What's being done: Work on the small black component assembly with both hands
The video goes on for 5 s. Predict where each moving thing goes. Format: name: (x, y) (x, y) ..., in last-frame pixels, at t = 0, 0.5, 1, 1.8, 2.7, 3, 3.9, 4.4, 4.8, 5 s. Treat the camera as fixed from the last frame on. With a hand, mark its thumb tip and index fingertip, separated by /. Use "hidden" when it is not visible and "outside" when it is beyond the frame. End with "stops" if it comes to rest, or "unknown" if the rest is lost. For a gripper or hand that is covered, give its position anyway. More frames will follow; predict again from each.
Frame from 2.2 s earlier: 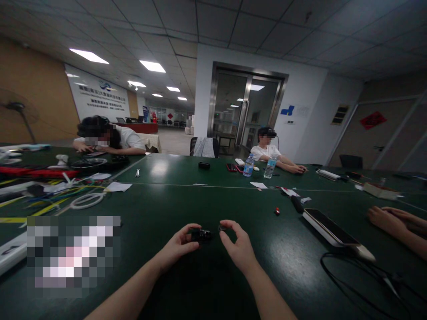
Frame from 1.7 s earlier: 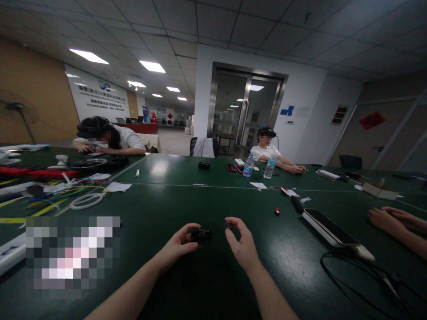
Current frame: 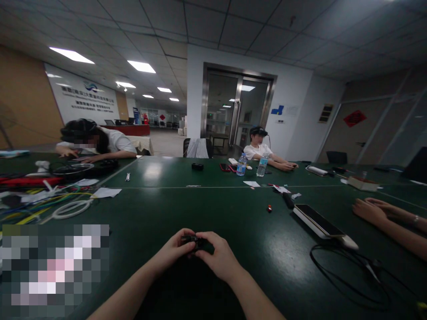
left hand: (195, 242)/(196, 236) (196, 242)/(195, 239) (197, 243)/(195, 241) (197, 244)/(195, 239) (192, 244)/(194, 232) (193, 251)/(194, 228) stops
right hand: (198, 254)/(195, 235) (199, 253)/(197, 234) (198, 254)/(196, 236) (198, 255)/(196, 236) (201, 251)/(197, 235) (201, 247)/(195, 236) (200, 251)/(196, 239) (199, 251)/(197, 242) stops

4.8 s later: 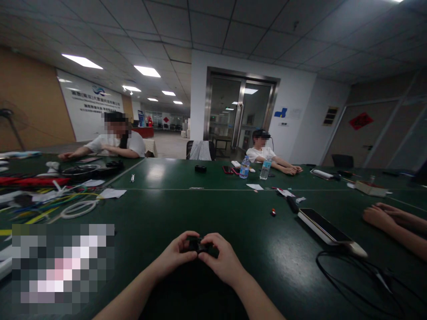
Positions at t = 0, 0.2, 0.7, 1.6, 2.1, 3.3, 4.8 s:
tiny black and metal clip: (202, 247) (202, 246) (208, 238) (224, 225) (222, 228) (202, 248) (200, 246)
left hand: (198, 255)/(200, 237) (198, 254)/(200, 236) (196, 251)/(198, 233) (195, 250)/(198, 233) (196, 250)/(198, 233) (198, 252)/(199, 237) (199, 244)/(198, 243)
right hand: (202, 256)/(201, 245) (203, 255)/(201, 246) (209, 245)/(208, 237) (225, 229)/(223, 221) (223, 233)/(220, 224) (203, 258)/(199, 243) (203, 256)/(200, 240)

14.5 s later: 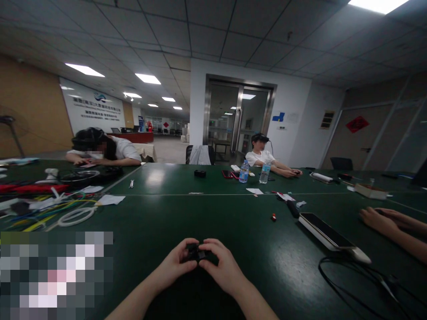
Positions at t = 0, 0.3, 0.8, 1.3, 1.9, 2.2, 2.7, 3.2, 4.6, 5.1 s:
tiny black and metal clip: (202, 255) (201, 255) (199, 255) (200, 253) (200, 254) (201, 254) (212, 240) (228, 227) (212, 240) (201, 255)
right hand: (203, 264)/(199, 249) (203, 263)/(198, 250) (201, 262)/(198, 253) (202, 262)/(198, 254) (201, 262)/(198, 253) (202, 262)/(198, 254) (213, 244)/(212, 236) (228, 232)/(229, 223) (212, 245)/(211, 237) (201, 263)/(198, 254)

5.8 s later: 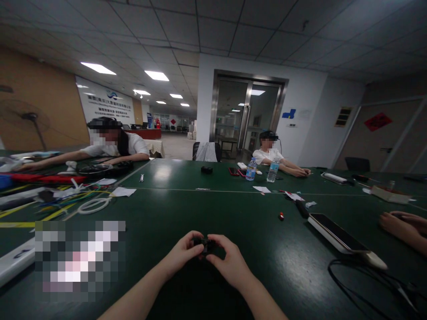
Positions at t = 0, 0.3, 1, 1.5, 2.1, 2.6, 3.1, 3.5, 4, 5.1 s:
right hand: (210, 257)/(207, 236) (209, 258)/(206, 237) (209, 256)/(207, 252) (208, 258)/(206, 253) (208, 257)/(204, 246) (210, 253)/(206, 242) (209, 251)/(204, 245) (212, 252)/(210, 233) stops

